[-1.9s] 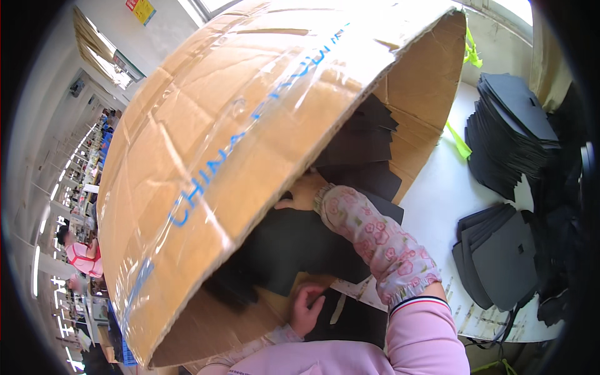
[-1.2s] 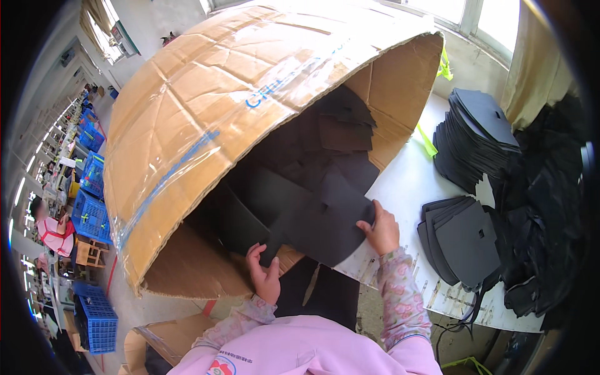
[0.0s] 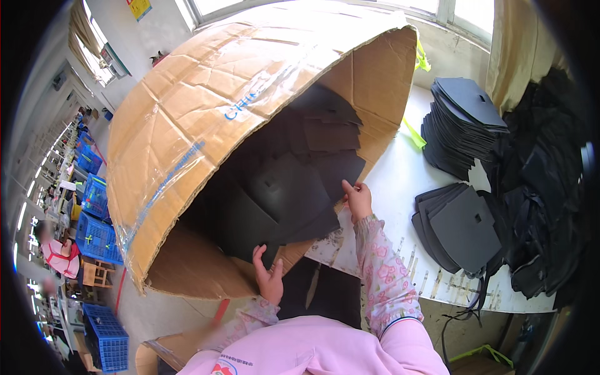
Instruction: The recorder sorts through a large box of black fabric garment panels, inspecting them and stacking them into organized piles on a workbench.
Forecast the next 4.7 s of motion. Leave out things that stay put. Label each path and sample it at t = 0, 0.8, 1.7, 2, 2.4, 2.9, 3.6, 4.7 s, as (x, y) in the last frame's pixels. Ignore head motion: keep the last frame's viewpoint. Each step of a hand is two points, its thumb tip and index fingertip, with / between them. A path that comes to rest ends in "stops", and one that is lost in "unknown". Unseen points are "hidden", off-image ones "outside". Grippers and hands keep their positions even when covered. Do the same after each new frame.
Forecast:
thick stack of black fabric panels: (281, 208) (270, 215) (258, 212) (248, 209) (244, 207) (271, 215) (330, 242) (311, 204)
left hand: (282, 262)/(268, 247) (274, 262)/(259, 248) (275, 263)/(262, 251) (274, 264)/(263, 254) (276, 263)/(267, 255) (274, 267)/(270, 261) (307, 267)/(279, 240) (282, 253)/(275, 234)
right hand: (345, 181)/(354, 181) (299, 222)/(301, 196) (290, 214)/(292, 216) (264, 206)/(266, 208) (248, 192)/(248, 191) (300, 224)/(297, 214) (364, 260)/(360, 250) (362, 241)/(359, 229)

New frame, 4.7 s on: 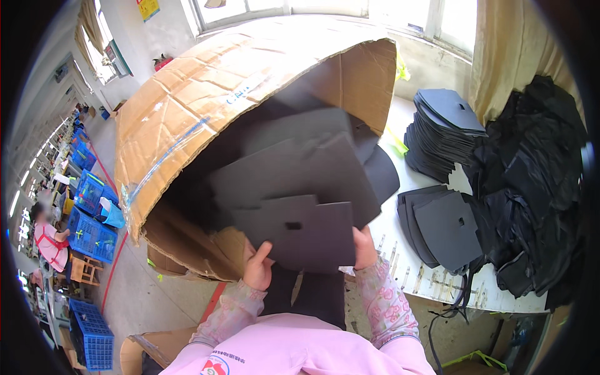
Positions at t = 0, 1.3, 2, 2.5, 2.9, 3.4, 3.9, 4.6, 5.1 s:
thick stack of black fabric panels: (295, 197) (339, 225) (366, 221) (355, 215) (354, 216) (350, 212) (348, 216) (350, 211) (344, 204)
left hand: (268, 242)/(262, 226) (315, 239)/(315, 230) (332, 254)/(335, 219) (319, 240)/(310, 203) (317, 245)/(311, 213) (318, 244)/(311, 218) (310, 252)/(304, 223) (321, 244)/(307, 211) (323, 237)/(309, 211)
right hand: (341, 232)/(339, 221) (374, 216)/(382, 199) (376, 248)/(401, 218) (400, 219)/(408, 204) (412, 206)/(410, 197) (412, 203)/(403, 187) (403, 205)/(397, 188) (393, 200)/(404, 187) (354, 237)/(361, 210)

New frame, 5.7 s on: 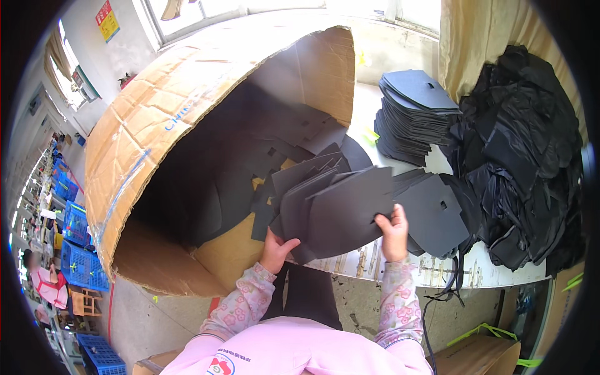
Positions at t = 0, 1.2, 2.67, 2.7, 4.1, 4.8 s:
thick stack of black fabric panels: (333, 206) (331, 223) (325, 202) (326, 201) (472, 185) (389, 245)
left hand: (300, 243)/(286, 218) (311, 254)/(294, 208) (290, 228)/(292, 210) (288, 228)/(292, 210) (279, 220)/(271, 209) (358, 229)/(371, 231)
right hand: (376, 217)/(384, 205) (354, 241)/(354, 225) (337, 216)/(336, 214) (338, 218)/(337, 215) (469, 222)/(488, 211) (431, 250)/(438, 237)

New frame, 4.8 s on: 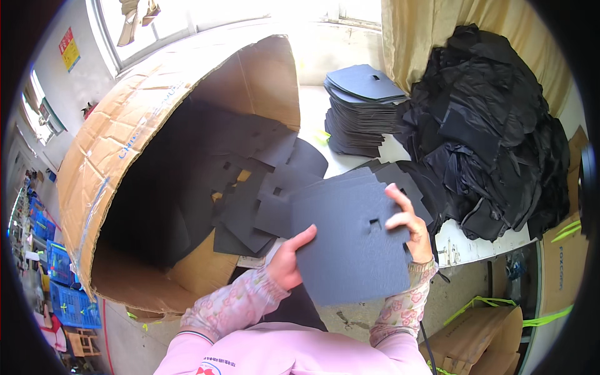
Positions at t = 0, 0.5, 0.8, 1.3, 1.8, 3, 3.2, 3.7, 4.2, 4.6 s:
thick stack of black fabric panels: (351, 239) (405, 183) (393, 196) stops
thin stack of black fabric panels: (262, 208) (262, 208) (262, 208) (268, 209) (270, 213) (269, 226) (254, 218) (260, 225) (263, 223) (274, 241)
left hand: (313, 227)/(328, 228) (369, 213)/(363, 199) (254, 239)/(249, 234) (234, 246)/(226, 242) (250, 229)/(252, 230) (249, 251)/(257, 245) (232, 251)/(237, 248) (228, 232)/(236, 231) (254, 248)/(249, 235) (260, 260)/(253, 242)
right hand: (391, 237)/(395, 224) (431, 214)/(441, 203) (423, 212)/(450, 211) (310, 200)/(310, 169) (312, 208)/(312, 183) (323, 215)/(318, 208) (316, 204)/(312, 189) (277, 206)/(277, 186) (300, 213)/(308, 175) (306, 232)/(313, 193)

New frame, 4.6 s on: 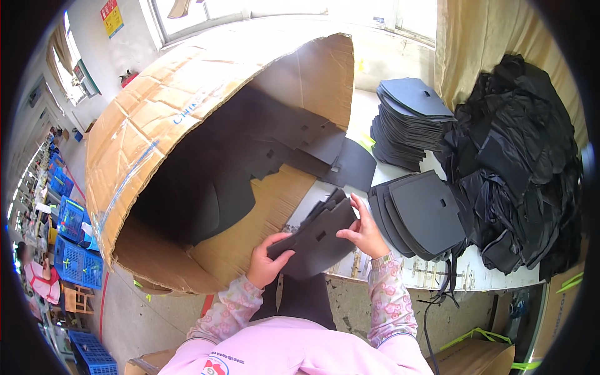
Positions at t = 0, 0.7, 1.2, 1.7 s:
thin stack of black fabric panels: (314, 236) (313, 229) (318, 226) (337, 198)
left hand: (293, 253)/(289, 234) (286, 252)/(265, 228) (284, 249)/(275, 229) (332, 267)/(345, 263)
right hand: (341, 233)/(355, 195) (341, 234)/(353, 210) (343, 234)/(357, 212) (359, 229)/(370, 201)

